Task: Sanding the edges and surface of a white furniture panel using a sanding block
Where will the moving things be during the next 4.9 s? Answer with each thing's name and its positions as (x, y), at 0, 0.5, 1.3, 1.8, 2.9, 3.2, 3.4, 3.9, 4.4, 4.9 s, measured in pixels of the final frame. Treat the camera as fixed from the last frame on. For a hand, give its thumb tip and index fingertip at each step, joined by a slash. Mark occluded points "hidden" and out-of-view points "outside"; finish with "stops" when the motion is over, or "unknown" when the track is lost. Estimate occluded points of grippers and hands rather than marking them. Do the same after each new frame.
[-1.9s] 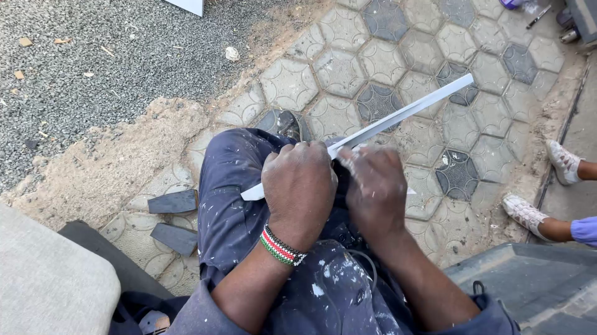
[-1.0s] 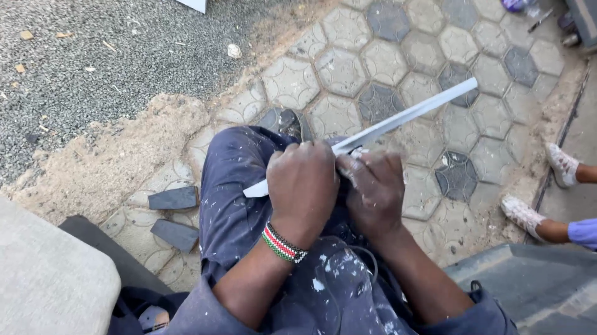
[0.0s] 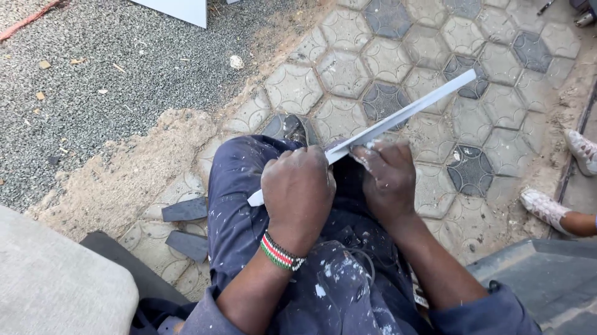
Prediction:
white furniture panel: (362, 138) (362, 134) (362, 135) (364, 133) (385, 132) (379, 133) (369, 133) (331, 125) (351, 143) (349, 146)
folded dark sandpaper: (362, 147) (368, 148) (357, 150) (359, 148) (327, 138) (325, 133) (333, 119) (344, 117) (330, 110) (328, 110)
left hand: (321, 170)/(314, 163) (326, 169)/(315, 161) (319, 165)/(316, 160) (321, 167)/(314, 161) (298, 165)/(285, 160) (309, 153)/(289, 153) (314, 152)/(292, 146) (313, 136)/(286, 126) (318, 141)/(284, 134) (314, 138)/(285, 129)
right hand: (367, 150)/(357, 149) (367, 151)/(368, 144) (337, 169)/(323, 164) (353, 163)/(336, 155) (328, 146)/(323, 130) (329, 138)/(317, 125) (328, 125)/(333, 108) (340, 115)/(342, 99) (319, 118)/(326, 106) (314, 115)/(320, 102)

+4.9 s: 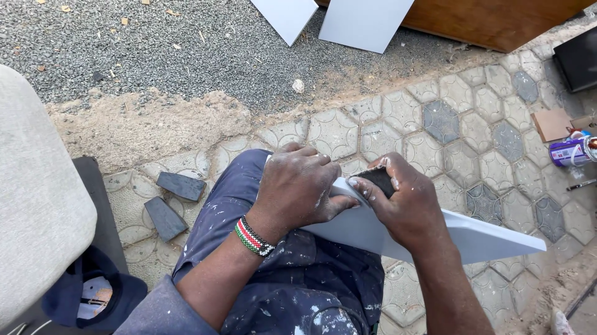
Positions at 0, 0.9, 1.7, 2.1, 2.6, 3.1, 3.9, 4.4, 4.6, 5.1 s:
white furniture panel: (382, 225) (381, 223) (402, 228) (404, 232) (399, 224) (391, 228) (382, 234) (390, 222) (389, 217) (380, 205)
folded dark sandpaper: (377, 181) (381, 190) (308, 246) (306, 250) (378, 267) (373, 278) (399, 249) (393, 240) (390, 235) (376, 218)
left hand: (353, 200)/(333, 178) (354, 198)/(330, 176) (307, 195)/(342, 148) (312, 199)/(347, 156) (363, 201)/(328, 187) (349, 188)/(344, 184) (340, 214)/(334, 196) (362, 207)/(353, 197) (352, 209)/(351, 200) (348, 199)/(342, 190)
right hand: (362, 179)/(373, 171) (364, 189)/(388, 185) (294, 234)/(308, 240) (291, 239)/(303, 241) (393, 250)/(400, 256) (415, 248)/(401, 238) (394, 240)/(398, 223) (387, 246)/(394, 213) (378, 233)/(391, 211) (369, 220)/(372, 202)

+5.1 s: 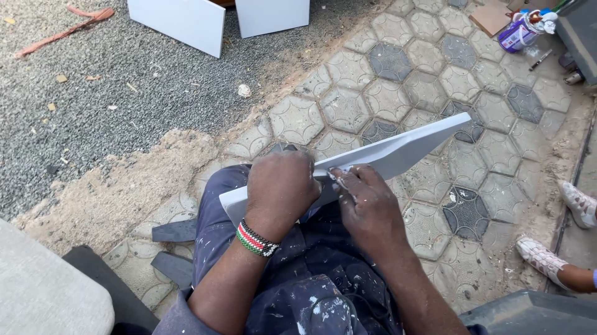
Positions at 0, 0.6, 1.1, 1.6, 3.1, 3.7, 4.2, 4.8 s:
folded dark sandpaper: (341, 182) (339, 170) (338, 172) (348, 164) (336, 171) (325, 176) (329, 172) (335, 173)
right hand: (336, 187)/(332, 170) (338, 178)/(331, 165) (333, 173)/(323, 162) (339, 172)/(351, 164) (338, 171)/(343, 169) (324, 179)/(329, 175) (333, 174)/(336, 172) (338, 177)/(338, 171)

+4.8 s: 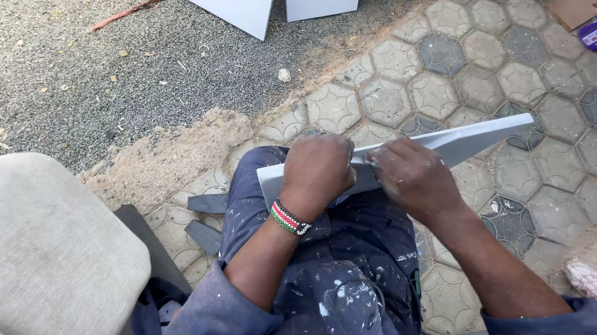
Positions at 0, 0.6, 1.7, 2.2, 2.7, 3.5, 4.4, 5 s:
white furniture panel: (371, 165) (373, 167) (377, 166) (379, 157) (378, 161) (378, 155) (370, 175) (359, 180)
folded dark sandpaper: (370, 161) (373, 161) (407, 160) (379, 178) (380, 171) (371, 171) (405, 172) (387, 172)
left hand: (342, 161)/(336, 160) (341, 159)/(338, 160) (342, 161)/(338, 161) (344, 160)/(339, 158) (340, 162)/(338, 161) (346, 157)/(341, 152) (337, 165)/(334, 158) (337, 147)/(347, 149)
right hand: (373, 165)/(373, 159) (373, 163)/(376, 158) (388, 157)/(392, 147) (378, 182)/(375, 163) (394, 178)/(377, 167) (367, 185)/(372, 154) (417, 177)/(406, 165) (401, 171)/(394, 167)

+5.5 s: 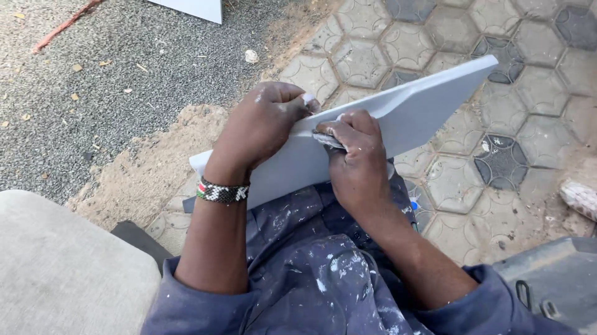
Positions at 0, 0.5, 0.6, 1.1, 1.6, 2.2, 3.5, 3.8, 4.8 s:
white furniture panel: (336, 141) (336, 145) (336, 145) (336, 144) (339, 141) (340, 142) (338, 148) (330, 148) (323, 134)
folded dark sandpaper: (328, 140) (322, 147) (322, 148) (351, 143) (328, 151) (326, 151) (343, 127) (330, 114) (306, 115)
left hand: (308, 106)/(311, 122) (315, 88)/(314, 118) (318, 86)/(316, 117) (321, 103)/(304, 138) (323, 103)/(311, 131) (325, 100)/(303, 135) (316, 79)/(319, 110) (304, 65)/(313, 99) (290, 46)/(303, 85)
right hand: (327, 136)/(317, 131) (324, 144)/(314, 134) (322, 144)/(314, 135) (361, 141)/(353, 143) (335, 145)/(328, 140) (341, 153)/(327, 144) (335, 131)/(338, 122) (332, 111)/(339, 106) (305, 110)/(307, 110)

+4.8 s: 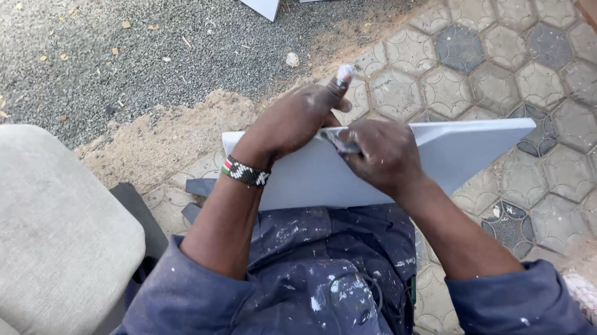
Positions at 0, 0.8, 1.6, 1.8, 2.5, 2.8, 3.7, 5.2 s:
white furniture panel: (354, 167) (351, 167) (360, 168) (357, 166) (356, 167) (355, 167) (357, 166) (370, 182)
folded dark sandpaper: (340, 141) (367, 145) (355, 136) (397, 153) (409, 161) (370, 173) (370, 174) (395, 200)
left hand: (351, 76)/(347, 112) (336, 60)/(351, 116) (367, 77)/(355, 120) (361, 82)/(356, 128) (354, 73)/(344, 138) (357, 84)/(342, 141) (362, 98)/(348, 134) (342, 159)/(313, 163)
right hand: (341, 136)/(343, 138) (357, 145)/(371, 140) (338, 131)/(351, 128) (375, 136)/(389, 130) (383, 138)/(399, 138) (360, 136)/(375, 140) (367, 131)/(379, 133) (388, 162)/(403, 164)

